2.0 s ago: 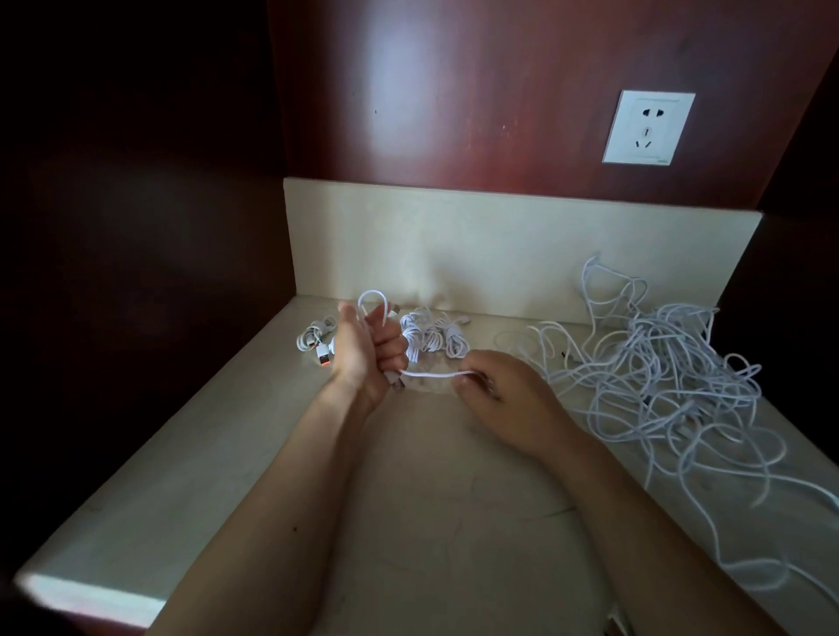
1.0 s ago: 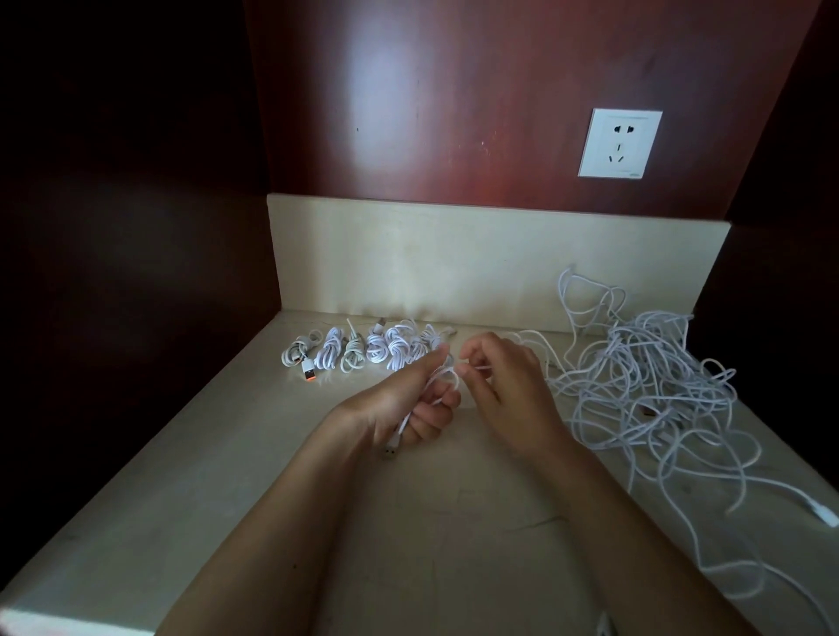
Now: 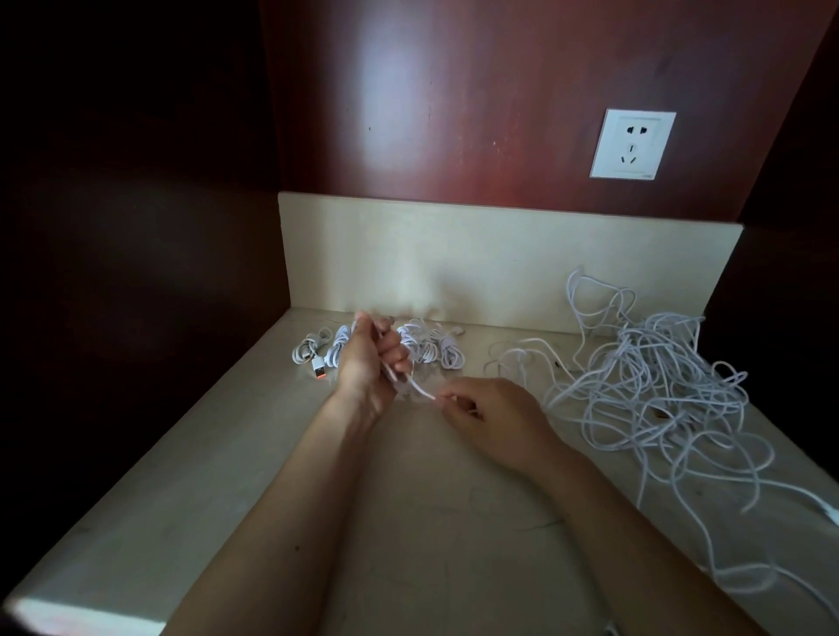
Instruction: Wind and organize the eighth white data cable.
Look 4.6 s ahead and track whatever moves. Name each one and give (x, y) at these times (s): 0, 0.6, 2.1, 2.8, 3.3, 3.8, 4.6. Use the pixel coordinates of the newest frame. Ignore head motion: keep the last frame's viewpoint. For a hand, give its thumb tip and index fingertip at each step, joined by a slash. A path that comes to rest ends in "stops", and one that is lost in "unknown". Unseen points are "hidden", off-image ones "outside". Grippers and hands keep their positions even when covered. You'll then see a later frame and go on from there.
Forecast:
white USB data cable: (400, 374) (432, 391) (395, 379) (435, 392) (445, 349) (414, 357) (419, 398)
left hand: (364, 311)/(382, 328) (451, 353)/(457, 392) (347, 310)/(366, 330) (455, 331)/(460, 403) (434, 322)/(458, 371) (391, 310)/(418, 334) (434, 327)/(432, 385)
right hand: (440, 399)/(439, 405) (447, 366)/(452, 376) (435, 408)/(448, 425) (459, 364)/(470, 370) (471, 363)/(469, 373) (452, 377)/(451, 397) (451, 364)/(464, 377)

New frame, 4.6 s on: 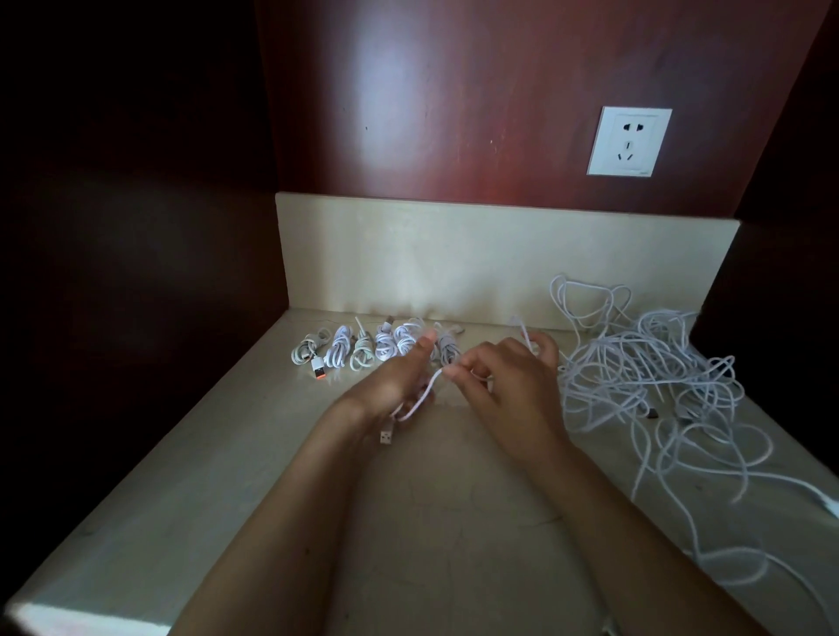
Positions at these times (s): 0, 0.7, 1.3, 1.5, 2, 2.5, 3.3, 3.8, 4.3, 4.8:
white USB data cable: (419, 397) (437, 348) (410, 393) (416, 399) (438, 402) (430, 355) (436, 398) (456, 390) (460, 387) (478, 366)
left hand: (433, 326)/(432, 384) (428, 317)/(449, 360) (391, 312)/(404, 350) (429, 324)/(429, 378) (471, 338)/(458, 411) (417, 311)/(448, 348) (440, 329)/(429, 372) (487, 410)/(473, 419) (479, 423)/(475, 408) (484, 373)/(470, 377)
right hand: (450, 363)/(464, 375) (453, 368)/(458, 375) (445, 406)/(445, 412) (454, 374)/(451, 381) (477, 348)/(472, 357) (464, 366)/(470, 379) (463, 363)/(477, 391) (468, 352)/(474, 371) (457, 364)/(467, 370) (479, 336)/(481, 340)

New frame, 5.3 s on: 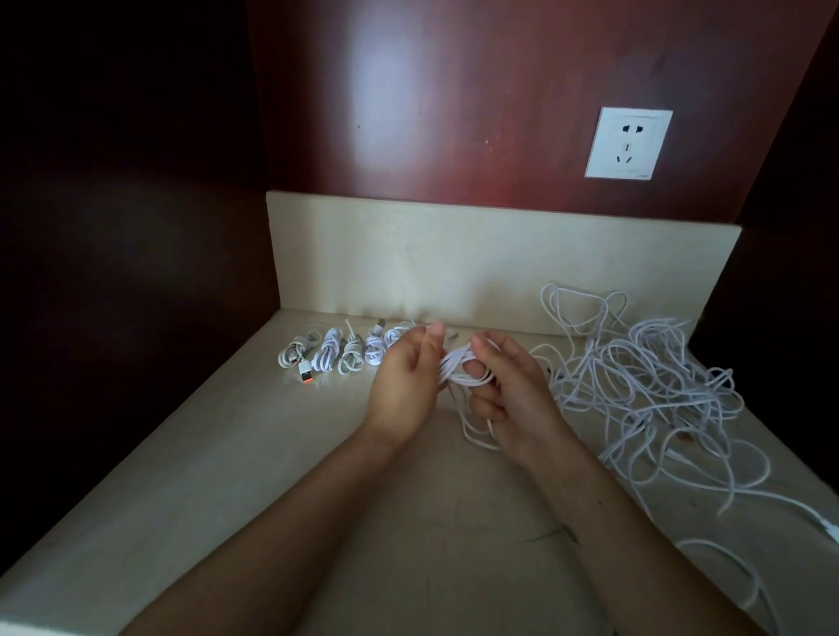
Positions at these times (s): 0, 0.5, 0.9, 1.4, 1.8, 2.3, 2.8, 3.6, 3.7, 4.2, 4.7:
white USB data cable: (459, 367) (450, 394) (419, 361) (443, 388) (443, 398) (417, 367) (433, 400) (442, 359) (451, 353) stops
left hand: (443, 317)/(446, 361) (443, 350)/(428, 384) (402, 319)/(387, 355) (441, 341)/(411, 381) (435, 335)/(430, 385) (397, 318)/(389, 356) (424, 331)/(415, 378) (416, 329)/(438, 346) (432, 337)/(449, 367) (455, 355)/(462, 364) (461, 371)/(457, 373)
right hand: (471, 339)/(471, 342) (454, 354)/(443, 365) (409, 402)/(400, 424) (456, 355)/(456, 379) (442, 354)/(439, 386) (400, 408)/(397, 426) (432, 362)/(435, 387) (426, 367)/(419, 368) (440, 362)/(433, 380) (466, 356)/(454, 362) (441, 356)/(462, 364)

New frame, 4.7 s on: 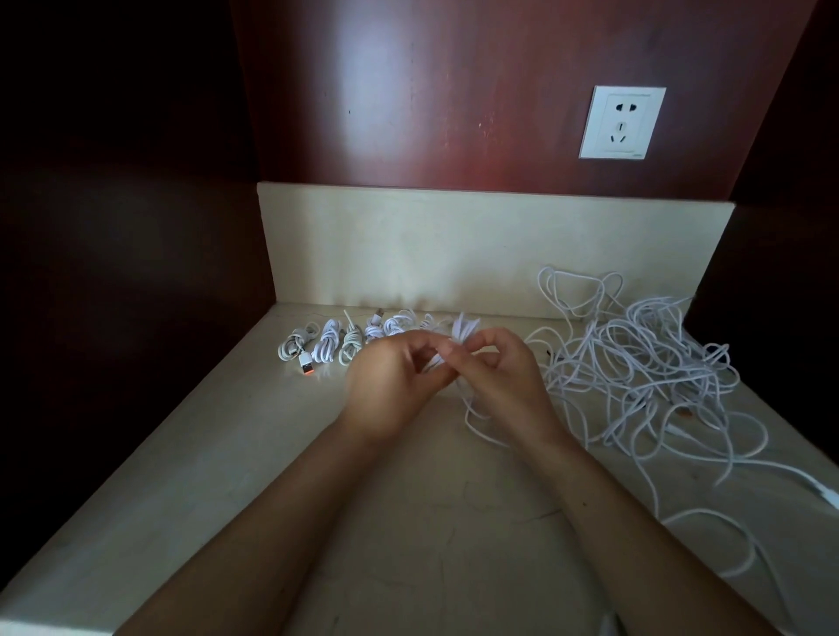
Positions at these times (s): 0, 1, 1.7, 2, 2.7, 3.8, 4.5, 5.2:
white USB data cable: (458, 337) (440, 349) (429, 346) (435, 362) (445, 350) (444, 372) (442, 369) (473, 302)
left hand: (463, 356)/(459, 358) (445, 338)/(451, 344) (435, 336)/(440, 337) (441, 351)/(447, 346) (446, 336)/(461, 321) (455, 359)/(464, 347) (437, 375)/(443, 362) (466, 290)/(483, 277)
right hand: (443, 341)/(464, 348) (456, 349)/(469, 345) (458, 342)/(447, 323) (455, 345)/(446, 326) (466, 341)/(464, 333) (450, 355)/(444, 345) (439, 379)/(443, 363) (482, 321)/(470, 318)

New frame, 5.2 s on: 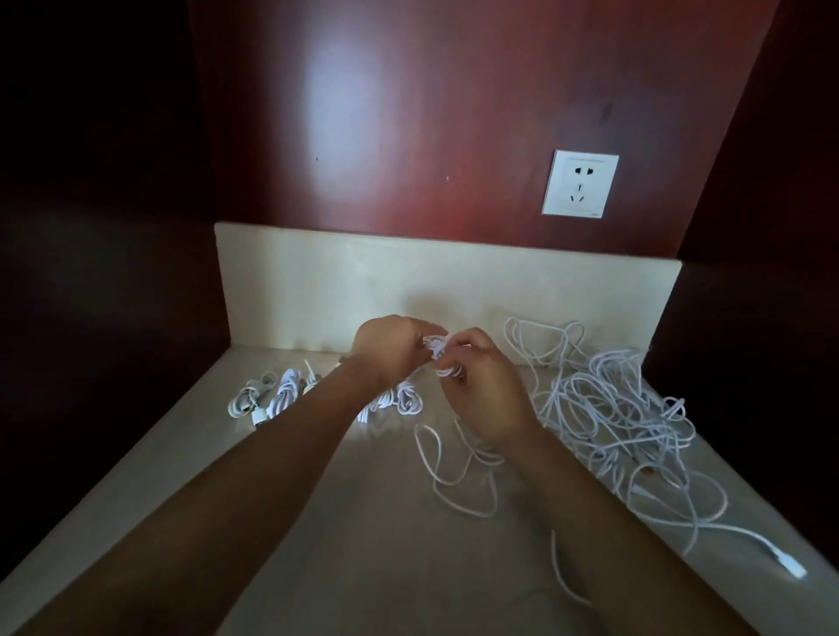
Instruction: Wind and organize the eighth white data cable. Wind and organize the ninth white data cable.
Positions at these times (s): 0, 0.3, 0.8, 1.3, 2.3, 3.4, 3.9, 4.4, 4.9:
white USB data cable: (440, 353) (423, 382) (429, 376) stops
white USB data cable: (456, 475) (456, 475) (456, 475) (489, 460) (501, 451) (437, 426) (418, 418) (392, 430) (396, 456)
left hand: (433, 342)/(450, 329) (414, 364)/(434, 359) (415, 402)/(446, 405) (456, 453)/(476, 416) (484, 413)/(489, 464) (435, 392)/(456, 416) (395, 381)/(422, 374) (366, 370)/(386, 370) (365, 394)/(374, 394)
right hand: (450, 376)/(437, 373) (434, 402)/(420, 398) (471, 455)/(441, 441) (484, 479)/(496, 487) (512, 441)/(515, 453) (459, 413)/(472, 443) (450, 446)/(448, 459) (431, 470)/(430, 479) (446, 462)/(457, 476)

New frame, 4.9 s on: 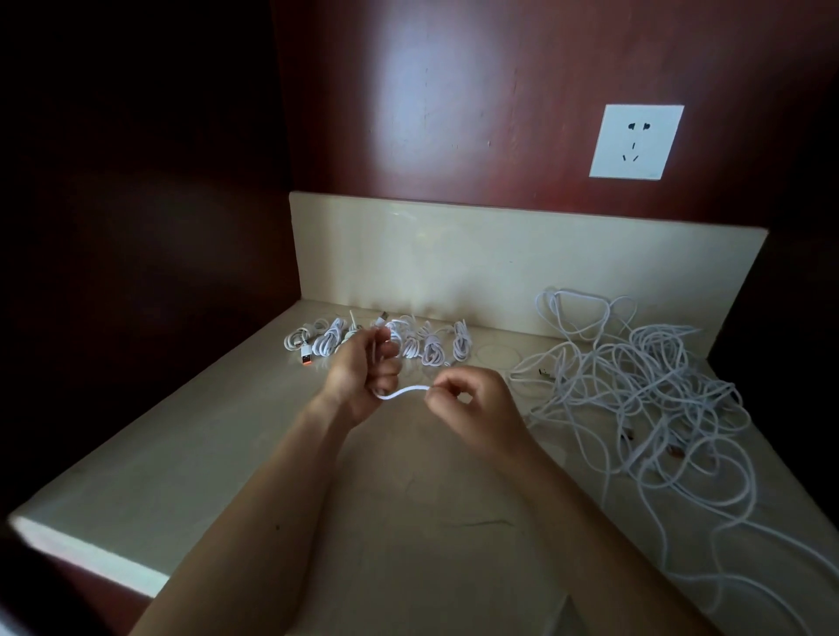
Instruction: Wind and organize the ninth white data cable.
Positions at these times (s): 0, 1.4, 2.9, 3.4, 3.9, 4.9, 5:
white USB data cable: (397, 389) (437, 342) (434, 390) (436, 379) (416, 357) (409, 394) (411, 395)
left hand: (384, 338)/(387, 336) (419, 324)/(454, 342) (447, 341)/(443, 403) (451, 340)/(451, 395) (399, 322)/(434, 338) (428, 338)/(425, 392) (435, 336)/(431, 398)
right hand: (428, 393)/(442, 410) (459, 366)/(461, 379) (458, 357)/(463, 370) (463, 357)/(456, 372) (447, 385)/(444, 382) (423, 380)/(419, 384) (435, 378)/(443, 377)

